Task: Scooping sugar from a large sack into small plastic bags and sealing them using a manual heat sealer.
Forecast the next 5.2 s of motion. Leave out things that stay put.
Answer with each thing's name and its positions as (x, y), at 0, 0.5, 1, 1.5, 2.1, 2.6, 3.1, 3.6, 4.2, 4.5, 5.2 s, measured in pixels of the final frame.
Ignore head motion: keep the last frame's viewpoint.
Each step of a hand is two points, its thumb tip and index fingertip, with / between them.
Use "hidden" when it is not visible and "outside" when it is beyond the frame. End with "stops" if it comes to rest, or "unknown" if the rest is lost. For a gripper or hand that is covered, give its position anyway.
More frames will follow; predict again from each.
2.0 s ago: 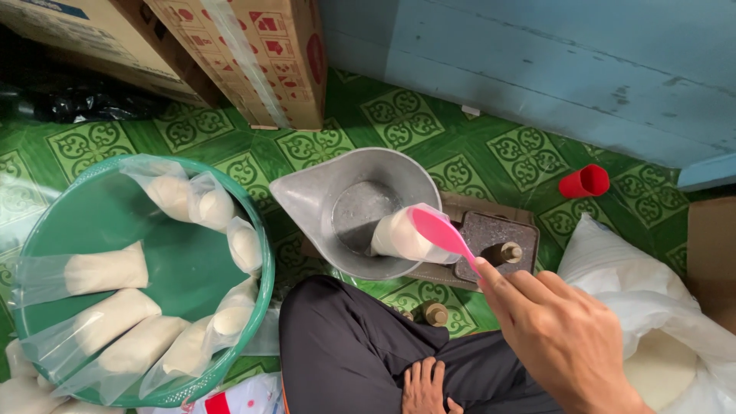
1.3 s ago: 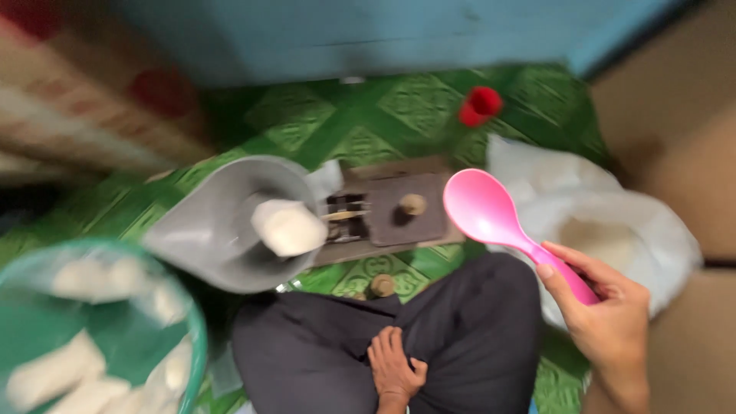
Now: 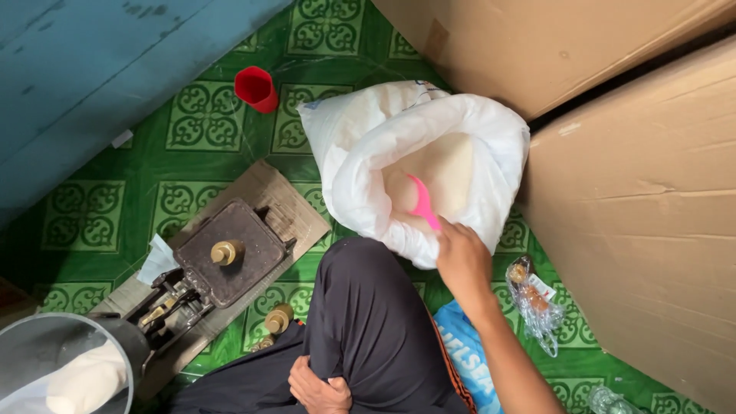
pink plastic spoon: (423, 207) (451, 220) (451, 213) (341, 250) outside outside outside outside (322, 248) (470, 217) (423, 200)
right hand: (442, 239)/(437, 218) (474, 249)/(474, 237) (466, 244)/(475, 230) (378, 279)/(383, 256) outside outside outside outside (353, 289)/(356, 260) (486, 257)/(488, 231) (431, 223)/(428, 210)

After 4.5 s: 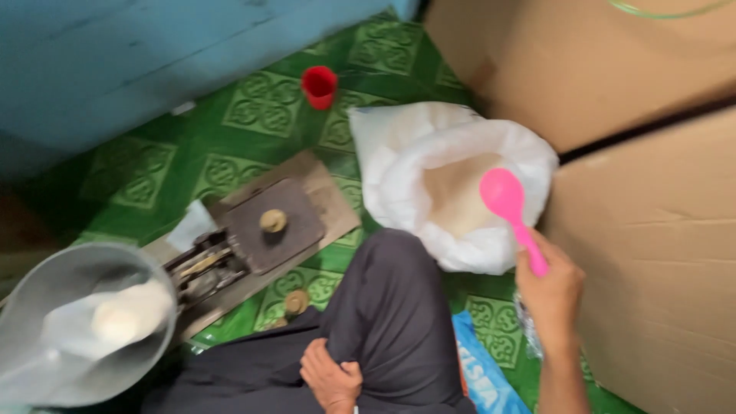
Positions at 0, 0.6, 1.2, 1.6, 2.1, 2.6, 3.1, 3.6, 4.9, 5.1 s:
pink plastic spoon: (514, 217) (460, 206) (492, 221) (503, 219) (451, 204) (228, 297) (83, 347) (42, 363) (473, 212) (500, 209)
right hand: (524, 254)/(529, 232) (465, 227)/(462, 216) (509, 251)/(512, 238) (512, 250)/(517, 236) (481, 239)/(487, 219) (272, 311)/(264, 284) (122, 349)/(105, 322) (79, 359)/(55, 346) (492, 253)/(495, 228) (511, 254)/(513, 229)

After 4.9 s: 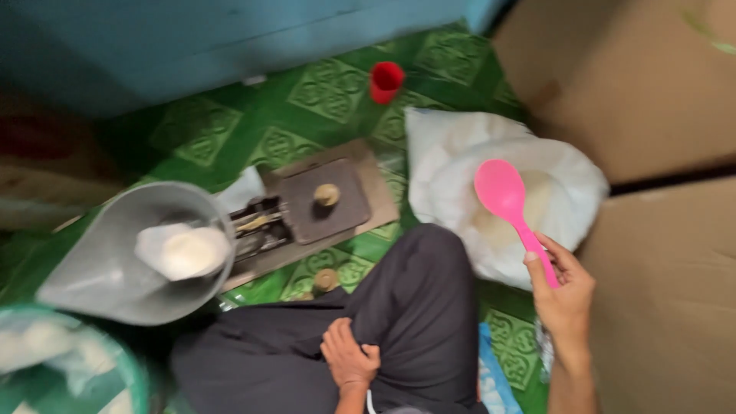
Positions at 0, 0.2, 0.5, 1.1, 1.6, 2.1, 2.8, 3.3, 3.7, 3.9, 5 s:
pink plastic spoon: (516, 220) (540, 222) (532, 235) (386, 224) (252, 243) (200, 279) (214, 271) (213, 265) (216, 267) (213, 271) (239, 258)
left hand: (371, 347)/(350, 321) (368, 346)/(347, 321) (367, 347)/(347, 322) (354, 355)/(336, 337) (232, 376)/(225, 368) (189, 319)/(136, 292) (201, 309)/(133, 286) (198, 307)/(128, 285) (203, 310)/(125, 284) (202, 309)/(119, 286) (213, 314)/(132, 301)
right hand: (529, 261)/(535, 238) (546, 267)/(550, 243) (536, 280)/(542, 252) (437, 263)/(440, 255) (306, 260)/(296, 231) (236, 301)/(219, 286) (251, 285)/(239, 268) (255, 277)/(245, 258) (257, 278)/(247, 259) (255, 281)/(244, 263) (286, 275)/(275, 251)

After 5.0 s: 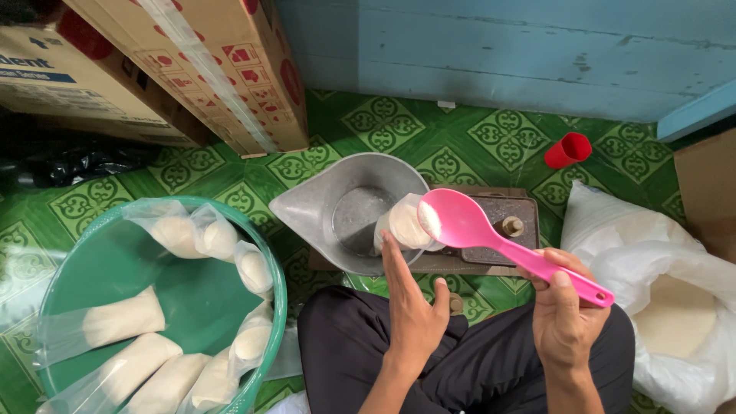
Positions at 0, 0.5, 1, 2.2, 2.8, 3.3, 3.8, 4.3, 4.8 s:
pink plastic spoon: (504, 245) (504, 245) (527, 245) outside (595, 264) (458, 254) (453, 247) (467, 239) (482, 238)
left hand: (442, 282)/(393, 241) (441, 299)/(392, 254) (446, 314)/(402, 268) (484, 396)/(470, 344) (449, 319)/(409, 276) (432, 282)/(381, 244) (432, 282)/(384, 234) stops
right hand: (557, 278)/(552, 253) (559, 277)/(552, 254) (583, 278)/(574, 254) (727, 374)/outside (671, 314)/(673, 291) (482, 288)/(478, 276) (486, 272)/(480, 257) (516, 263)/(511, 243) (538, 264)/(534, 245)

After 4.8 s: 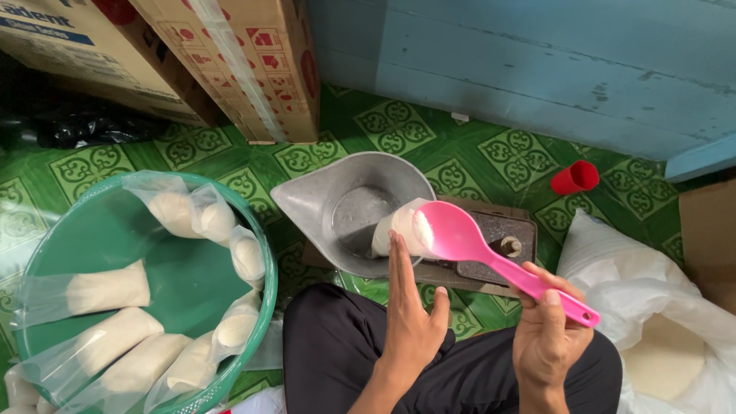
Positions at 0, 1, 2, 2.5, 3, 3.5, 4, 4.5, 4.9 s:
pink plastic spoon: (495, 260) (513, 263) (514, 260) (549, 273) (715, 369) (716, 413) (708, 375) (535, 316) (525, 310)
left hand: (441, 294)/(400, 240) (435, 331)/(395, 276) (435, 329)/(391, 277) (443, 344)/(404, 291) outside/(464, 353) outside/(511, 370) (483, 396)/(464, 341) (354, 300)/(360, 279) (343, 292)/(354, 272)
right hand: (548, 294)/(546, 274) (574, 303)/(571, 280) (575, 298)/(571, 276) (614, 317)/(609, 294) outside outside outside (592, 341)/(584, 327) (580, 335)/(572, 321)

